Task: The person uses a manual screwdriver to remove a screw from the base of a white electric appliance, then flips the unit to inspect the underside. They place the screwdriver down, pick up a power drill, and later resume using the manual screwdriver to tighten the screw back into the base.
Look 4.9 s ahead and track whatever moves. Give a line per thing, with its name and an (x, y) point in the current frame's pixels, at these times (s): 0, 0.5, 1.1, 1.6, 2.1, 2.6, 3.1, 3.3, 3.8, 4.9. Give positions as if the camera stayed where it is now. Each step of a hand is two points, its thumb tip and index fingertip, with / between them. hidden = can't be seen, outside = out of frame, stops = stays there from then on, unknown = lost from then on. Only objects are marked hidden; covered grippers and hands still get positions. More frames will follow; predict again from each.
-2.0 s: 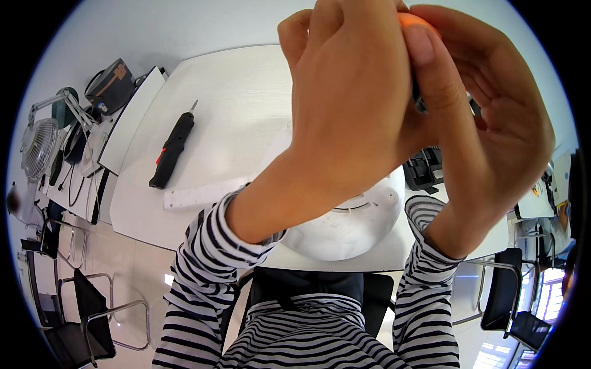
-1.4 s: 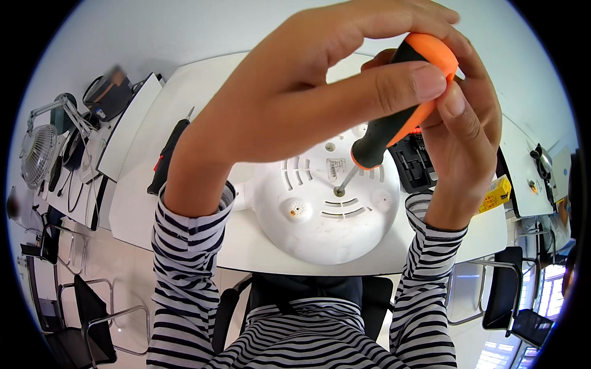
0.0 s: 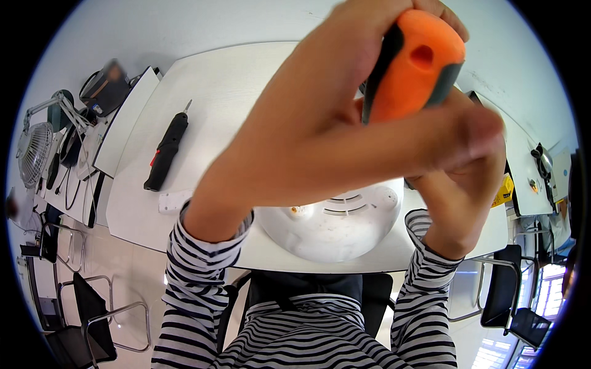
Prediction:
orange and black manual screwdriver: (402, 92) (395, 80) (411, 129) (395, 76) (419, 95) (393, 110) (397, 104) (423, 86) (405, 90) (424, 84)
left hand: (443, 117)/(417, 33) (432, 88)/(416, 15) (462, 111)/(440, 27) (464, 125)/(440, 42) (488, 112)/(455, 37) (454, 69)/(406, 13) (442, 149)/(414, 38) (445, 142)/(419, 25) (449, 155)/(430, 26) (463, 152)/(444, 16)
right hand: (373, 165)/(396, 76) (392, 144)/(428, 33) (399, 170)/(392, 72) (390, 141)/(425, 71) (445, 147)/(469, 63) (395, 129)/(395, 51) (389, 136)/(418, 53) (379, 153)/(417, 54) (409, 123)/(455, 60) (419, 135)/(467, 62)

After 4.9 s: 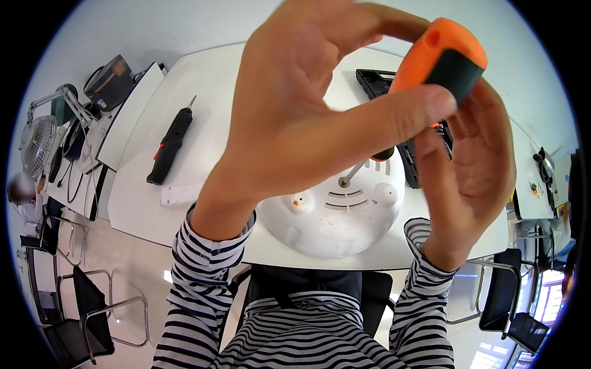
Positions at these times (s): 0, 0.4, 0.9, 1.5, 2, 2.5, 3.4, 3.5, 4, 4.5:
orange and black manual screwdriver: (423, 81) (408, 106) (415, 113) (427, 110) (462, 115) (483, 131) (466, 132) (465, 131) (470, 130) (396, 81)
small metal screw: hidden hidden hidden hidden (351, 170) (426, 144) (417, 145) hidden hidden hidden
left hand: (461, 146)/(443, 16) (461, 155)/(443, 13) (470, 154)/(453, 7) (374, 204)/(398, 24) (233, 228)/(237, 174) (196, 250)/(199, 216) (203, 245)/(208, 218) (202, 245)/(207, 219) (206, 241)/(212, 219) (221, 230)/(229, 212)
right hand: (418, 130)/(465, 61) (414, 138)/(471, 55) (413, 117)/(474, 51) (399, 134)/(433, 65) (487, 111)/(499, 59) (493, 128)/(506, 111) (472, 129)/(481, 115) (469, 126)/(479, 113) (481, 125)/(490, 112) (415, 68)/(415, 36)

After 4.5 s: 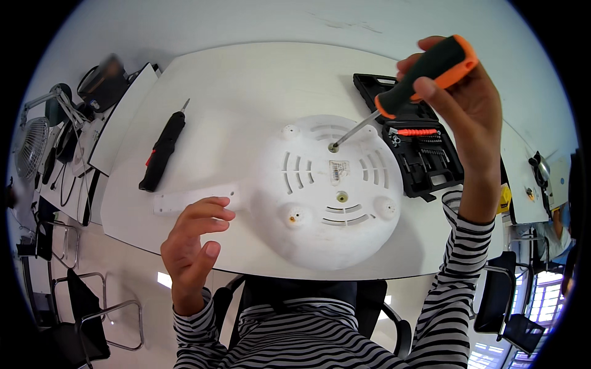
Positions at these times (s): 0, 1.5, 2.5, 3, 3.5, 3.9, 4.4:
orange and black manual screwdriver: (402, 92) (394, 90) (365, 77) (374, 78) (373, 81) (363, 89) (365, 78)
left hand: (217, 245)/(224, 226) (210, 251)/(218, 236) outside/(422, 1) (426, 10)/(420, 1) (429, 22)/(418, 4) (417, 24)/outside outside/(418, 3)
right hand: (423, 80)/(423, 45) (399, 73)/(402, 36) (376, 72)/(360, 38) (386, 53)/(380, 30) (393, 61)/(373, 32) (360, 68)/(375, 31) (377, 80)/(366, 44)

